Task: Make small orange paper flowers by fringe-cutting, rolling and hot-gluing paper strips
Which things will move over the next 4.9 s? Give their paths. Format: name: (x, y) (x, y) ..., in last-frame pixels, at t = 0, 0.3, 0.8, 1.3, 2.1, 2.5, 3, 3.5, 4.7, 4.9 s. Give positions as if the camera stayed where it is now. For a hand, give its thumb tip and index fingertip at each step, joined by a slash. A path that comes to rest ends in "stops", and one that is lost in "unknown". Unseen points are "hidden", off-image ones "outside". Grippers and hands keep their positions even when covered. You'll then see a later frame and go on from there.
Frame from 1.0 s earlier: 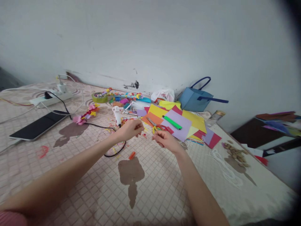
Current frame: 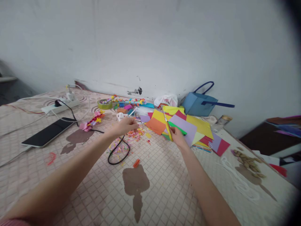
red and yellow scissors: (167, 126) (176, 123) (152, 148) (152, 147) (153, 146) (156, 145) (167, 136) (206, 128) (166, 136) (166, 136)
short white string: (138, 127) (136, 128) (135, 126) (138, 127) (140, 128) (140, 129) (145, 130) (144, 129) (120, 133) (119, 128)
left hand: (139, 127)/(138, 130) (140, 122)/(139, 123) (136, 118)/(138, 118) (141, 119)/(141, 120) (145, 121)/(140, 123) (145, 121)/(140, 123) (148, 124)/(143, 126) (148, 126)/(143, 129) (121, 131)/(120, 134) (122, 126)/(121, 130)
right hand: (167, 127)/(166, 128) (172, 126)/(172, 124) (160, 140)/(142, 156) (158, 138)/(143, 153) (160, 137)/(148, 152) (161, 136)/(150, 150) (158, 133)/(160, 136) (202, 133)/(207, 130) (153, 137)/(153, 142) (151, 136)/(152, 141)

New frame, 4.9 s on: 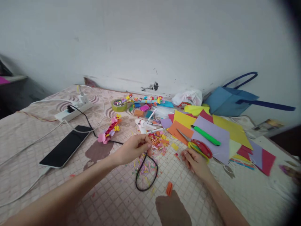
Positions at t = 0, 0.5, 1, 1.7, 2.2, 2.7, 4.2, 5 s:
short white string: (149, 148) (171, 160) (182, 172) (186, 159) (180, 160) (180, 162) (182, 160) (184, 163)
left hand: (153, 146)/(151, 150) (174, 160)/(171, 165) (181, 171)/(181, 176) (181, 144)/(178, 134) (181, 158)/(179, 164) (181, 161)/(180, 167) (185, 163)/(181, 168) (183, 166)/(180, 174)
right hand: (184, 152)/(183, 156) (188, 158)/(183, 159) (185, 173)/(185, 179) (190, 157)/(190, 159) (182, 159)/(183, 161) (182, 158)/(182, 162) (185, 159)/(183, 162) (187, 161)/(188, 164)

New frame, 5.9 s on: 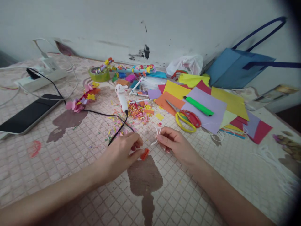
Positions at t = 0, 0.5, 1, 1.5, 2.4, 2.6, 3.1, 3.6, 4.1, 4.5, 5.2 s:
short white string: (157, 135) (156, 138) (155, 140) (152, 144) (150, 150) (150, 151) (152, 145) (149, 154) (124, 162) (116, 166) (117, 164)
small orange paper roll: (144, 154) (144, 154) hidden hidden (146, 151) (146, 151) (147, 151) (142, 152) (115, 168) stops
left hand: (140, 149)/(140, 149) (148, 151)/(147, 148) (148, 149)/(147, 155) (147, 148)/(149, 150) (144, 152)/(144, 155) (146, 154)/(144, 154) (144, 153)/(143, 155) (137, 149)/(137, 153) (111, 162)/(110, 169) (110, 164)/(110, 168) (110, 168)/(110, 169)
right hand: (157, 136)/(161, 140) (155, 139)/(160, 144) (169, 129)/(168, 131) (157, 144)/(154, 148) (153, 152)/(152, 157) (153, 152)/(152, 157) (154, 153)/(153, 156) (150, 153)/(150, 157) (128, 164)/(127, 168) (121, 167)/(118, 171) (118, 168)/(119, 170)

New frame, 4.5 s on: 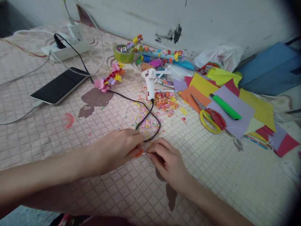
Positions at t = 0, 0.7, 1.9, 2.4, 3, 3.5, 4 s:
short white string: (145, 151) (144, 149) (143, 149) (149, 146) (130, 131) (126, 132) (126, 134)
small orange paper roll: (139, 154) (138, 152) (140, 153) (139, 153) (117, 127) (114, 125) (114, 125)
white hot glue gun: (150, 81) (150, 81) (150, 81) (150, 81) (160, 60) (160, 108) (144, 124)
left hand: (140, 149)/(139, 152) (138, 152)/(138, 153) (139, 149)/(137, 153) (135, 148)/(135, 154) (115, 122)/(114, 126) (112, 121)/(111, 124) (112, 121)/(113, 123)
right hand: (150, 153)/(146, 156) (145, 153)/(144, 155) (145, 153)/(144, 153) (175, 108)/(174, 109) (154, 73)/(156, 77) (153, 119)/(152, 124) (143, 134)/(143, 134)

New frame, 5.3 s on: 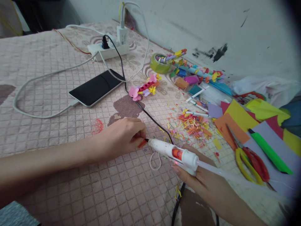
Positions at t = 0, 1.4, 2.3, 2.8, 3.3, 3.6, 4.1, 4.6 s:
short white string: (155, 160) (155, 161) (155, 157) (156, 157) (156, 158) (156, 157) (211, 185) (207, 186)
small orange paper roll: (142, 144) (142, 144) (142, 144) (142, 144) (143, 144) (142, 143) (193, 175) (191, 178)
white hot glue gun: (174, 154) (177, 154) (211, 108) (192, 100) (185, 102) stops
left hand: (141, 139)/(142, 141) (141, 137)/(143, 140) (139, 137)/(140, 141) (141, 137)/(141, 141) (142, 138)/(142, 140) (142, 136)/(142, 139) (206, 170)/(197, 168) (199, 177)/(197, 178)
right hand: (175, 164)/(175, 171) (176, 167)/(174, 171) (202, 123)/(200, 124) (188, 107)/(189, 108) (186, 112)/(187, 110) (199, 123)/(201, 115) (225, 188)/(217, 159) (214, 187)/(211, 171)

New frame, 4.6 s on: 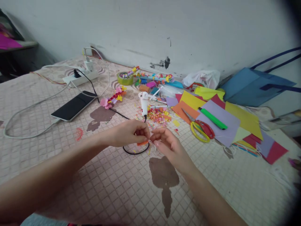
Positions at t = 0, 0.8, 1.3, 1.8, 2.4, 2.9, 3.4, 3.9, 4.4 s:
left hand: (146, 140)/(148, 142) (150, 144)/(151, 141) stops
right hand: (155, 142)/(153, 134) (153, 142)/(153, 137) (151, 146)/(149, 138) (150, 146)/(148, 142) (149, 145)/(148, 142) stops

